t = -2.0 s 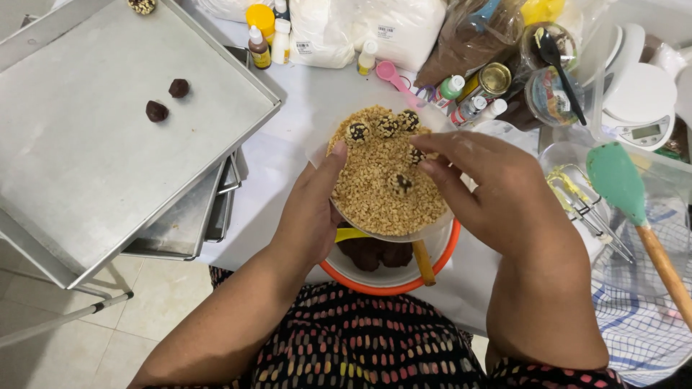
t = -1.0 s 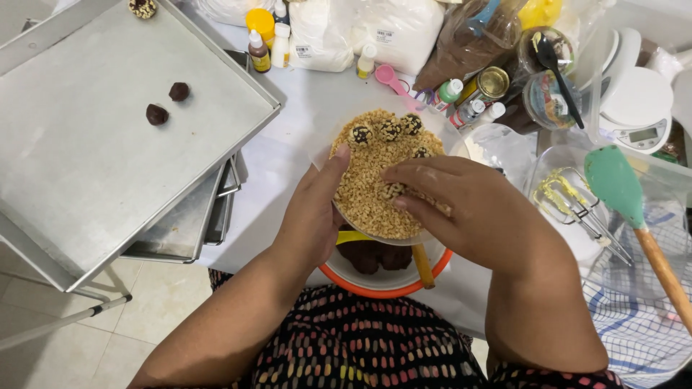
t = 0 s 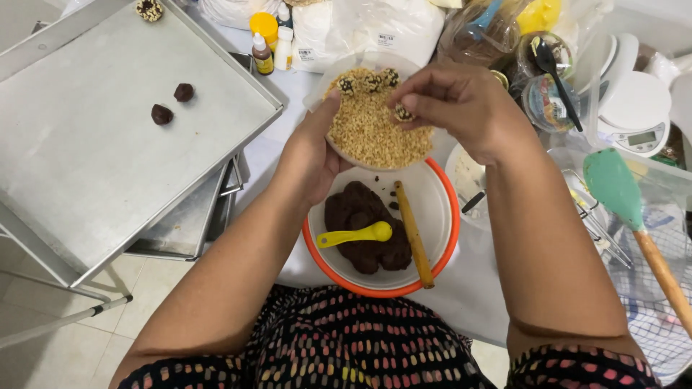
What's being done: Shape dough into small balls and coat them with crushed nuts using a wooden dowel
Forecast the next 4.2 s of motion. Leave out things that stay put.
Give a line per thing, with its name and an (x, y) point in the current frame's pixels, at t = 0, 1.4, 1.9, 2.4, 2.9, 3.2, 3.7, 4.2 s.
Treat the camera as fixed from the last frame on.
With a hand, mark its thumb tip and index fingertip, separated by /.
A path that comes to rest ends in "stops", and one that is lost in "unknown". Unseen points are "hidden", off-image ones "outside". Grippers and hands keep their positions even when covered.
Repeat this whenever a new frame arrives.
clear plastic bowl of crushed nuts: (375, 111) (338, 108) (335, 113) (331, 126) stops
nut-coated dough ball: (402, 111) (364, 94) (351, 103) (333, 92) hidden hidden hidden hidden
left hand: (335, 94)/(354, 95) (311, 106)/(321, 110) (321, 129)/(314, 112) (294, 58)/(343, 56) (298, 42)/(346, 21) (272, 33)/(327, 7) (293, 27)/(353, 11) (270, 21)/(324, 1)
right hand: (402, 102)/(391, 101) (363, 85)/(356, 80) (351, 99)/(345, 92) (331, 107)/(318, 80) (312, 144)/(291, 92) (315, 145)/(297, 89) (321, 117)/(309, 65) (330, 123)/(315, 74)

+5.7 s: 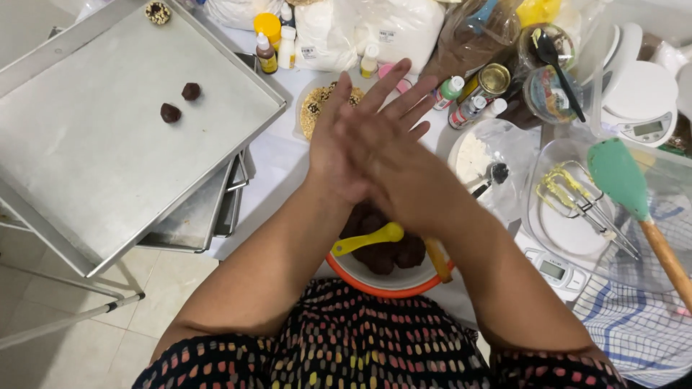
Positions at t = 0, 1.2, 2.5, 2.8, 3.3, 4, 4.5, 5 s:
nut-coated dough ball: hidden hidden (350, 113) (344, 117) (344, 126) (344, 111) (338, 119) (332, 126)
left hand: (345, 73)/(409, 64) (310, 66)/(365, 51) (304, 58)/(366, 43) (316, 64)/(370, 51) (315, 63)/(373, 44) (311, 62)/(370, 44) (317, 65)/(375, 47) (317, 67)/(367, 52)
right hand: (351, 185)/(336, 129) (356, 179)/(340, 130) (363, 155)/(359, 101) (351, 152)/(343, 102) (361, 131)/(359, 99) (351, 152)/(347, 96) (334, 186)/(315, 138) (355, 164)/(341, 115)

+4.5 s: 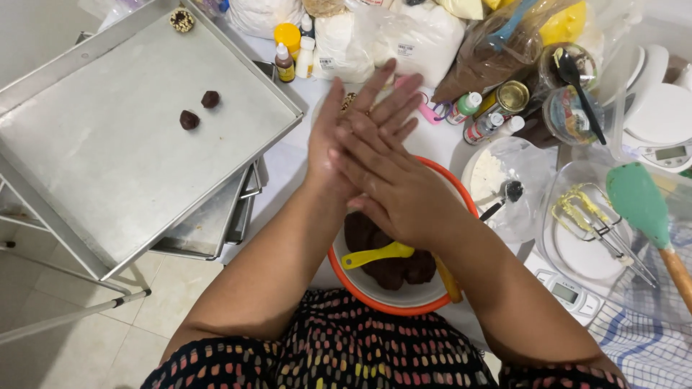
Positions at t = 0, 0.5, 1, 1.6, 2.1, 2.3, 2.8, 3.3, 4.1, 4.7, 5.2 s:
nut-coated dough ball: (355, 133) (348, 141) (341, 147) (353, 168) (351, 168) (354, 171) (356, 179) (382, 205) (406, 223) (411, 224) (411, 226)
wooden dowel: (449, 279) (449, 279) (449, 279) (449, 279) (449, 279) (459, 244) (494, 199) (540, 212) (551, 272) (550, 280) (548, 280)
left hand: (336, 80)/(395, 63) (336, 82)/(387, 67) (321, 83)/(368, 62) (345, 103)/(387, 90) (343, 102)/(387, 87) (347, 107)/(390, 94) (350, 116)/(390, 101) (389, 137)/(431, 123) (420, 147)/(472, 133) (418, 141)/(481, 133) (417, 143)/(482, 134)
right hand: (348, 201)/(332, 154) (370, 180)/(358, 131) (480, 74)/(463, 73) (498, 133)/(487, 120) (468, 274)/(440, 272) (453, 286)/(436, 281) (535, 203)/(528, 194) (612, 201)/(587, 187) (663, 321)/(662, 284) (636, 333)/(651, 286) (619, 301)/(653, 285)

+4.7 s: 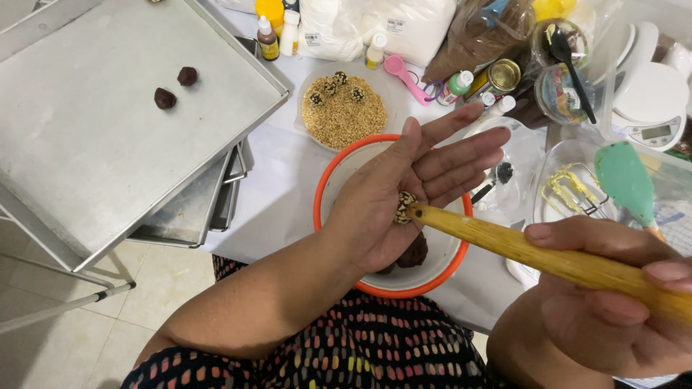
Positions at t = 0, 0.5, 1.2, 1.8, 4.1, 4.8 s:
nut-coated dough ball: (404, 207) (405, 209) (404, 209) (404, 208) (363, 163) (378, 175)
wooden dowel: (562, 259) (563, 260) (565, 254) (568, 256) hidden (526, 220)
left hand: (412, 119)/(477, 111) (412, 121)/(478, 112) (413, 123)/(477, 113) (413, 121)/(477, 110) (330, 85)/(397, 56) (347, 95)/(416, 67)
right hand: (635, 312)/(649, 264) (618, 280)/(654, 263) (580, 301)/(633, 236) (556, 304)/(672, 241) unknown

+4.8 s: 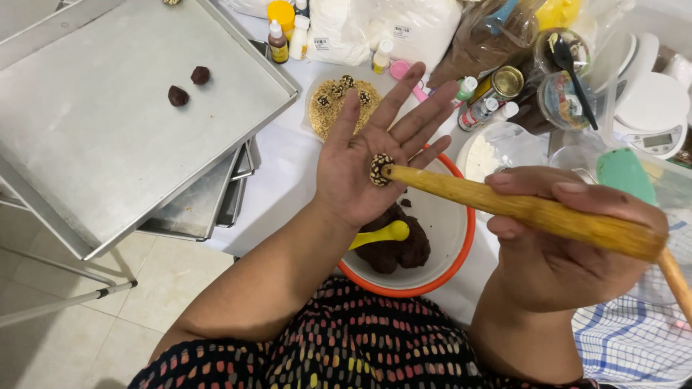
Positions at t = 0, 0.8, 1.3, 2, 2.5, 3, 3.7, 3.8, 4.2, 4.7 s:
nut-coated dough ball: (382, 170) (381, 179) (391, 178) (386, 185) (392, 188) (391, 181) (399, 175) (400, 174) (410, 159) (412, 148)
wooden dowel: (524, 209) (509, 211) (521, 210) (553, 188) (436, 191) (435, 189) (431, 180) (433, 177) (437, 163) (455, 207)
left hand: (353, 90)/(420, 67) (369, 99)/(428, 83) (385, 114)/(440, 97) (381, 118)/(446, 112) (388, 118)/(445, 121) (379, 113)/(439, 106) (360, 116)/(407, 111) (361, 114)/(408, 112) (395, 149)/(416, 149) (403, 149)/(420, 137)
right hand: (501, 209)/(580, 202) (469, 211)/(555, 200) (479, 211)/(564, 185) (506, 182)/(507, 164) (423, 193)/(393, 169) (414, 193)/(398, 160) (398, 196)/(396, 156) (401, 192)/(399, 154) (417, 174)/(409, 148) (436, 192)/(430, 157)

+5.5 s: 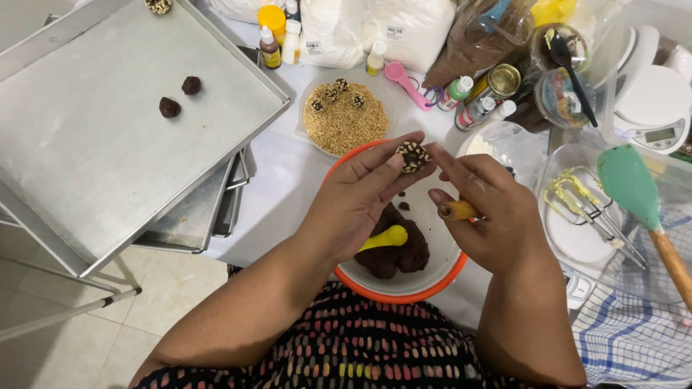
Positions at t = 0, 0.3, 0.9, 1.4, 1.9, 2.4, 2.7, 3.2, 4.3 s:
nut-coated dough ball: (411, 157) (410, 162) (413, 164) (334, 118) (314, 115) (326, 120) (331, 119) (338, 122) (124, 13)
wooden dowel: (460, 211) (458, 208) (474, 196) (505, 223) (484, 189) (489, 188) (493, 173) (482, 177) (505, 161)
left hand: (400, 163)/(421, 138) (401, 167)/(421, 141) (397, 161)/(428, 154) (314, 119)/(329, 115) (299, 124)/(316, 88) (309, 127)/(330, 96) (313, 126)/(334, 94) (320, 124)/(347, 104) (112, 8)/(116, 7)
right hand: (437, 195)/(435, 153) (439, 191)/(434, 149) (460, 176)/(445, 138) (460, 192)/(452, 161) (511, 232)/(489, 170) (526, 226)/(493, 176) (538, 194)/(504, 167) (528, 200)/(490, 170) (544, 173)/(514, 158)

